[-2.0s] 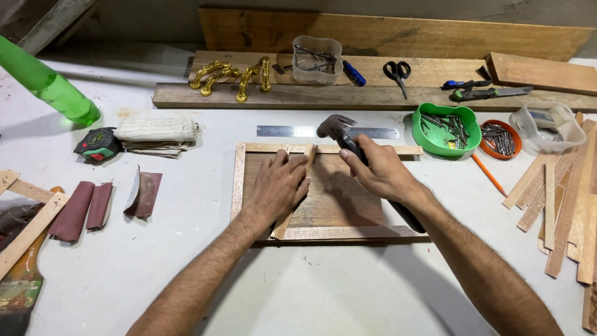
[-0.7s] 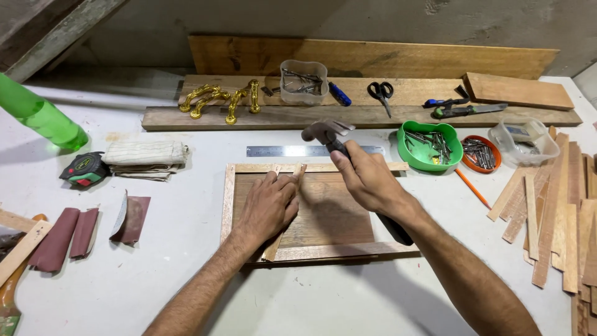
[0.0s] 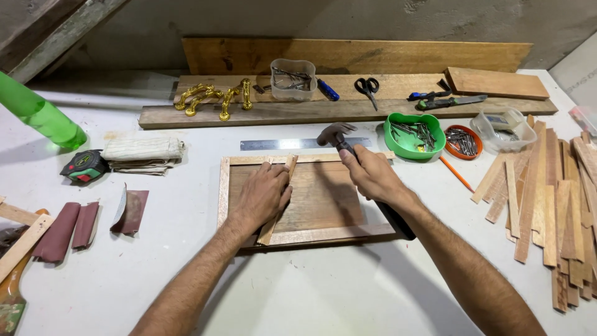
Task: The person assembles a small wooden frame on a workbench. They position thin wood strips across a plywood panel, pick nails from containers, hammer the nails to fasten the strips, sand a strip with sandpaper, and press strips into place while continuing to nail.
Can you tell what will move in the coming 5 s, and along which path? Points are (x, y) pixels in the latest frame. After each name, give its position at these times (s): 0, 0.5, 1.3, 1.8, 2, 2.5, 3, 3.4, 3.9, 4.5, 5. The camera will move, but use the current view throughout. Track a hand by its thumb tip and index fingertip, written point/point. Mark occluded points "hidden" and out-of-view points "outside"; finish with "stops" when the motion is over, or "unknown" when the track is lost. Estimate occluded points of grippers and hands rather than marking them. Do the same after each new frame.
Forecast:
claw hammer with black handle: (366, 177) (429, 190) (465, 240) (471, 247) (477, 253) stops
maroon sandpaper piece with printed backing: (130, 210) (130, 210) (130, 210) (130, 210) (130, 210) (130, 210) (130, 210) (130, 200) (240, 149) (348, 141) (356, 156)
left hand: (290, 189)/(283, 182) (318, 150)/(313, 137) (419, 215)/(426, 191) (420, 208)/(424, 192) (404, 196)/(405, 179) (230, 181)/(221, 167) (109, 229)/(93, 217) (103, 219)/(101, 210) (210, 175)/(214, 170) (330, 166)/(327, 165) (333, 176)/(334, 179)
right hand: (342, 153)/(350, 169) (400, 172)/(410, 175) (445, 224)/(455, 220) (448, 228)/(456, 218) (428, 213)/(434, 203) (261, 194)/(266, 183) (155, 232)/(161, 220) (159, 220)/(165, 209) (282, 118)/(266, 121) (373, 151)/(373, 159) (382, 149)/(379, 153)

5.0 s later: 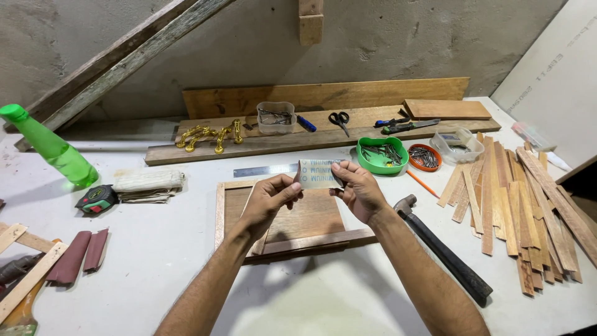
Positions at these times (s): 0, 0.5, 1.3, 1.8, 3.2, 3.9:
maroon sandpaper piece with printed backing: (320, 174) (298, 179) (302, 184) (333, 191) (264, 234) (271, 204)
left hand: (299, 188)/(301, 192) (278, 188)/(284, 188) (289, 195)/(284, 200) (314, 192)/(323, 188) (249, 250)/(253, 237) (253, 217)/(262, 205)
right hand: (337, 164)/(336, 168) (313, 168)/(314, 174) (294, 193)/(296, 191) (352, 178)/(335, 187) (284, 247)/(261, 242) (304, 228)/(267, 209)

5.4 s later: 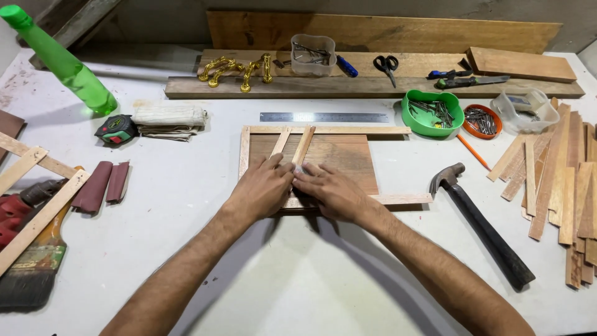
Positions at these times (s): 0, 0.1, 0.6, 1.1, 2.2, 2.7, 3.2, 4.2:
maroon sandpaper piece with printed backing: (297, 173) (291, 181) (298, 144) (294, 158) (300, 155) (301, 148) (340, 80) (420, 110)
left hand: (288, 190)/(287, 172) (279, 200)/(280, 185) (293, 167)/(288, 148) (287, 173)/(288, 163) (288, 174)/(288, 163) (286, 175)/(293, 159) (318, 73)/(312, 82) (382, 117)/(380, 104)
right hand: (319, 199)/(295, 179) (308, 206)/(290, 190) (310, 172)/(295, 156) (316, 184)/(295, 166) (318, 180)/(301, 164) (317, 173)/(302, 160) (353, 80)/(351, 82) (444, 102)/(436, 111)

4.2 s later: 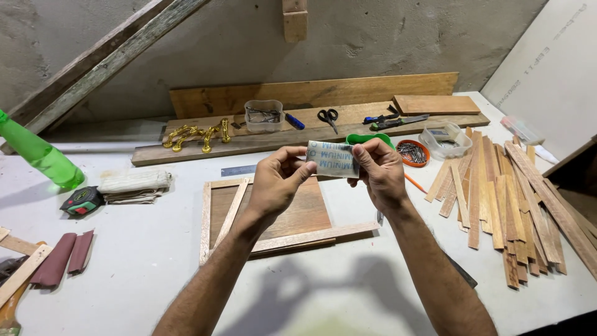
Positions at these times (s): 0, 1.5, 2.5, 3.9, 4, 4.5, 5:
maroon sandpaper piece with printed backing: (332, 159) (147, 228) (141, 226) stops
left hand: (314, 166)/(312, 155) (125, 242)/(113, 237) (221, 191)/(221, 186) (404, 152)/(406, 145) (403, 151)/(405, 144) (401, 154)/(403, 146) (396, 156)/(400, 150)
right hand: (361, 148)/(358, 155) (147, 222)/(153, 209) (280, 197)/(279, 181) (428, 157)/(428, 156) (422, 155)/(423, 155) (416, 153)/(419, 152) (410, 158)/(418, 156)

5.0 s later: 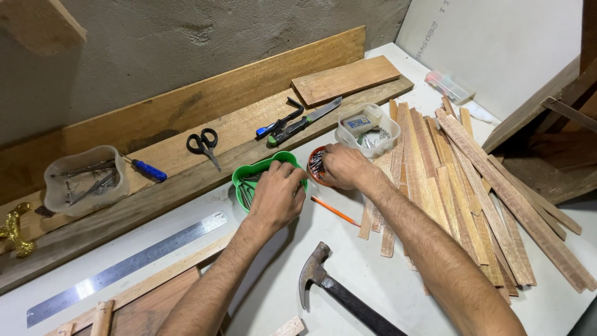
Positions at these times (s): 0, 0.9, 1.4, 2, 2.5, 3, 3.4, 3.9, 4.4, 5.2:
claw hammer with black handle: (356, 306) (356, 306) (356, 306) (356, 306) (356, 306) (356, 306) (356, 306) (354, 313) (267, 330) outside
small steel nail: hidden hidden (334, 170) (336, 161) (325, 204) (317, 223) (309, 231) (269, 274) outside outside
left hand: (300, 189)/(303, 178) (289, 186)/(296, 178) (285, 190)/(293, 181) (298, 194)/(301, 185) (317, 210)/(324, 212) (318, 226)/(322, 229) (305, 239)/(309, 218) (263, 283)/(269, 265) outside outside
right hand: (325, 173)/(334, 166) (330, 172)/(336, 173) (336, 168)/(336, 171) (343, 162)/(339, 163) (338, 197)/(326, 204) (326, 224)/(318, 220) (316, 250)/(309, 240) (316, 304)/(327, 286) (209, 300)/(222, 306) outside

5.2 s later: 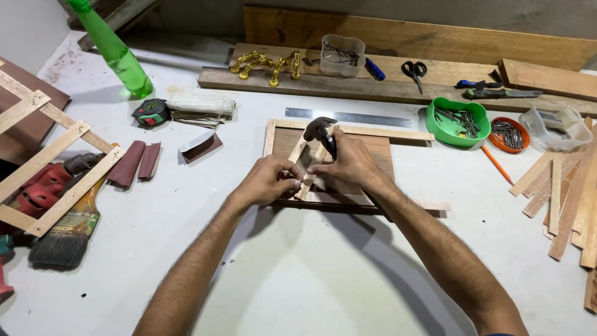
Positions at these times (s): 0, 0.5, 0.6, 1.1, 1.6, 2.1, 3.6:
claw hammer with black handle: (350, 168) (340, 176) (339, 177) (358, 178) (371, 206) (364, 207) (368, 206)
left hand: (299, 184)/(299, 181) (300, 196)/(298, 190) (300, 196)/(298, 191) (299, 195)/(294, 191) (300, 196)/(296, 191) (300, 196)/(297, 192) (296, 188)/(305, 173)
right hand: (311, 172)/(330, 139) (310, 182)/(326, 154) (309, 182)/(325, 153) (333, 168)/(339, 163) (348, 199)/(350, 197) (333, 197)/(332, 189) (345, 197)/(342, 192)

